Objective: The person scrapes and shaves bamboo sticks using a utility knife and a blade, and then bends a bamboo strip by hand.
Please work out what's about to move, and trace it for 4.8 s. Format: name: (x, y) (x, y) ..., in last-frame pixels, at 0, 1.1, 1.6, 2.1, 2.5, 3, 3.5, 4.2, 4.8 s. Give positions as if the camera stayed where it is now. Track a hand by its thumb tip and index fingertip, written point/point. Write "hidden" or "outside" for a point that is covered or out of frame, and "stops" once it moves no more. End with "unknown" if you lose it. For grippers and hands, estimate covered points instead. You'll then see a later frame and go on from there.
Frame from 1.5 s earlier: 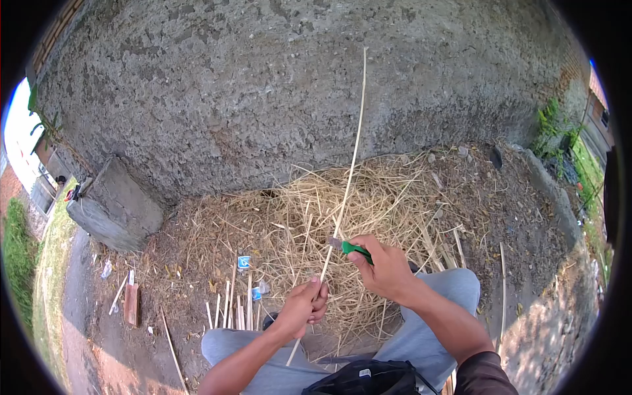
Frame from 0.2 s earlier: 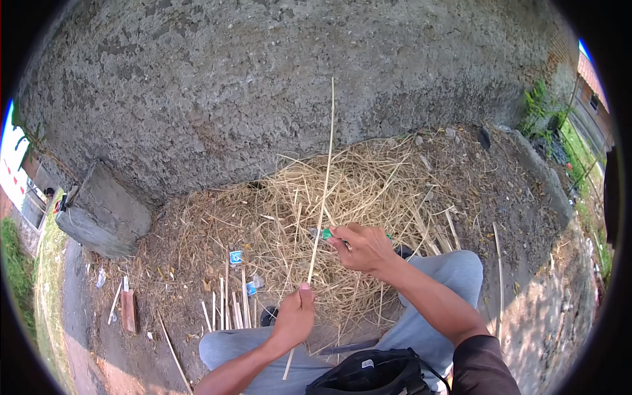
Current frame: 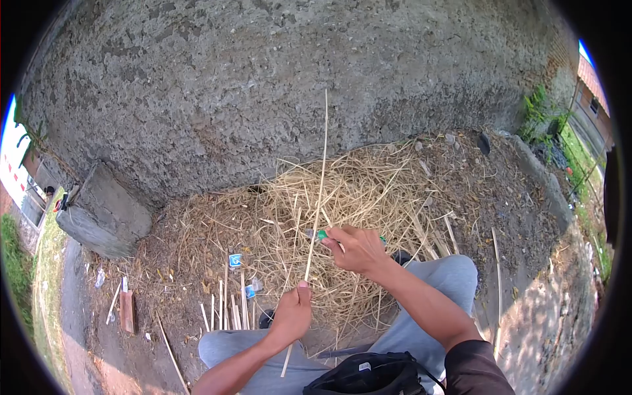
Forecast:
long bamboo strip: (315, 229) (353, 245) (343, 244) (363, 247) (356, 251) (346, 240) (367, 242) (343, 245) (269, 283)
green utility knife: (344, 236) (384, 203) (376, 196) (394, 192) (393, 205) (384, 222) (410, 221) (423, 224) (468, 302)
left hand: (306, 283)/(305, 303) (343, 282)/(344, 308) (330, 294)/(326, 319) (348, 293)/(347, 317) (324, 293)/(328, 315) (310, 325)/(300, 328) (293, 342)/(283, 345) (237, 316)/(229, 317) (116, 327)/(103, 323)
right hand: (328, 240)/(332, 236) (380, 208)/(382, 208) (370, 199)/(371, 200) (388, 197)/(388, 197) (387, 207)/(389, 206) (370, 225)/(374, 228) (413, 226)/(403, 219) (426, 224)/(414, 224) (463, 299)/(465, 293)

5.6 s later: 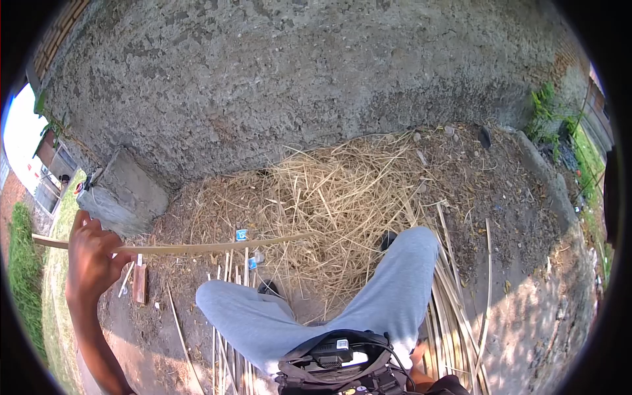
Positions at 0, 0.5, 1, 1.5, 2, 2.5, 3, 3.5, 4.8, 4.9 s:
long bamboo strip: (202, 248) (215, 230) (221, 217) (229, 188) (229, 185) (248, 170) (196, 198) (240, 172) (253, 148) (251, 146)
dark-bladed machete: hidden hidden hidden hidden hidden (428, 334) (501, 246) (304, 174) (315, 224) (315, 223)
left hand: (133, 259)/(113, 253) (169, 226)/(153, 220) (192, 213)/(182, 206) (204, 181)/(196, 177) (209, 178)/(200, 173) (236, 165)/(232, 151) (151, 115)/(163, 102) (175, 68)/(216, 102) (196, 50)/(218, 87) (197, 53)/(217, 90)
right hand: (411, 346)/(413, 344) (413, 355)/(415, 354) (394, 332)/(396, 330) (384, 314)/(386, 312) (388, 318)/(390, 316) (428, 336)/(429, 334) (490, 302)/(491, 293) (329, 228)/(324, 229) (318, 236)/(330, 241) (317, 237)/(329, 243)

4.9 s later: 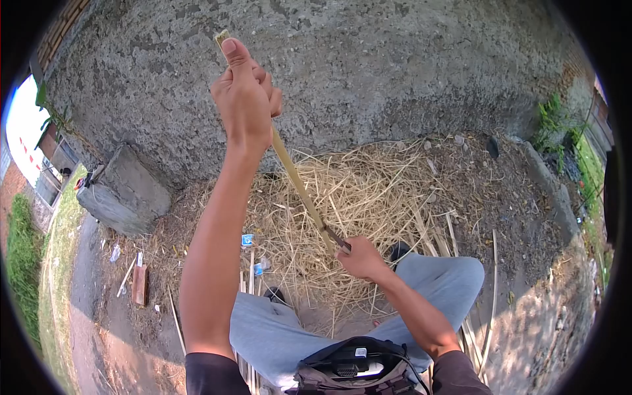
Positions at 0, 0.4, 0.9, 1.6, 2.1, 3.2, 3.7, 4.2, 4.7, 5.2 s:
long bamboo strip: (284, 158) (288, 150) (281, 158) (270, 156) (264, 168) (247, 182) (252, 180) (133, 224) (175, 209) (284, 212)
dark-bladed machete: (335, 237) (319, 194) (335, 248) (342, 271) (344, 280) (332, 264) (349, 276) (337, 262) (365, 247) (457, 337)
left hand: (225, 42)/(245, 89) (247, 32)/(262, 80) (219, 41)/(242, 87) (206, 47)/(227, 85) (188, 58)/(210, 93) (148, 92)/(175, 118) (150, 85)/(175, 113) unknown
right hand: (337, 252)/(349, 258) (330, 231)/(335, 232) (338, 262)/(346, 264) (351, 289)/(355, 287) (356, 289)/(359, 286) (336, 275)/(339, 280) (354, 288)/(356, 288) (345, 277)/(349, 278) (393, 275)/(402, 264) (452, 345)/(457, 349)

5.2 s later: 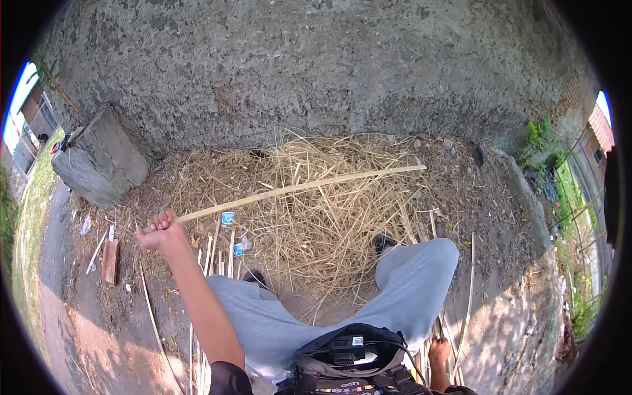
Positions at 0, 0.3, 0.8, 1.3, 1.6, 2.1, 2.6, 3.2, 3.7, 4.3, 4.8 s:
long bamboo strip: (286, 190) (291, 208) (298, 202) (306, 201) (336, 195) (346, 188) (334, 191) (303, 175) (287, 181) (296, 177) (315, 173)
green utility knife: hidden hidden hidden hidden hidden hidden hidden hidden hidden (425, 322) (433, 182)
left hand: (139, 232)/(152, 232) (144, 218)/(159, 221) (141, 228)/(155, 230) (137, 225)/(152, 230) (147, 219)/(163, 226) (246, 186)/(198, 180) (288, 203)/(295, 195) (261, 199)/(266, 189) (253, 203)/(258, 191) (256, 202)/(258, 194) (258, 223)/(251, 218)
right hand: (435, 337)/(439, 341) (408, 367)/(413, 367) (393, 340)/(397, 342) (480, 219)/(473, 219) (400, 182)/(386, 179) (390, 185)/(379, 185) (396, 205)/(400, 193) (401, 348)/(408, 338) (399, 332)/(405, 326) (441, 302)/(438, 304) (440, 147)/(431, 150)

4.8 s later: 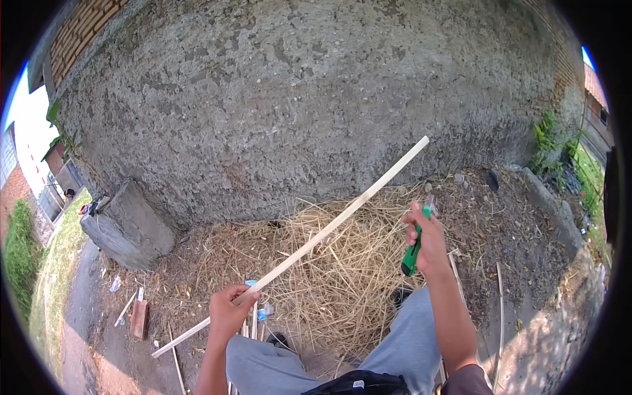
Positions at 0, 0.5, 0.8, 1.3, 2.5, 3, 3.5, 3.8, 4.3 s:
long bamboo strip: (304, 249) (326, 276) (337, 275) (334, 273) (328, 283) stops
green utility knife: (416, 240) (365, 268) (365, 270) (361, 269) (351, 276) (351, 280) (348, 278) (359, 288) (358, 278)
left hand: (256, 295)/(251, 290) (290, 322)/(282, 315) (326, 299)/(327, 289) (330, 283)/(341, 290) (325, 290)/(332, 301) (325, 295)/(325, 309) (324, 292)/(324, 303) (326, 296)/(329, 308) (329, 289)/(331, 301)
right hand: (417, 204)/(411, 208) (352, 248)/(353, 248) (351, 252)/(352, 251) (346, 255)/(346, 255) (345, 280)/(344, 266) (344, 284)/(345, 272) (341, 279)/(342, 269) (351, 289)/(359, 287) (359, 278)/(361, 278)

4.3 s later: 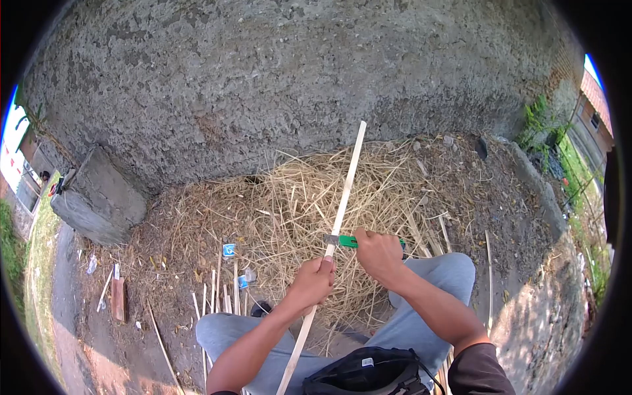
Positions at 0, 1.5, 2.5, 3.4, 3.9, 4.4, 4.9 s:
long bamboo strip: (329, 253) (328, 249) (327, 257) (329, 247) (321, 253) (333, 272) (327, 302)
green utility knife: (361, 242) (366, 233) (397, 202) (351, 258) (353, 237) (379, 216) (404, 228)
left hand: (330, 257)/(333, 271) (325, 263)/(329, 280) (324, 281)/(324, 296) (320, 260)/(329, 271) (318, 257)/(322, 268) (317, 298)/(320, 314) (274, 371)/(277, 377)
right hand: (362, 242)/(364, 241) (368, 236)/(369, 233) (395, 204)/(395, 200) (350, 257)/(353, 254) (352, 234)/(355, 234) (375, 218)/(375, 218) (398, 231)/(399, 230)

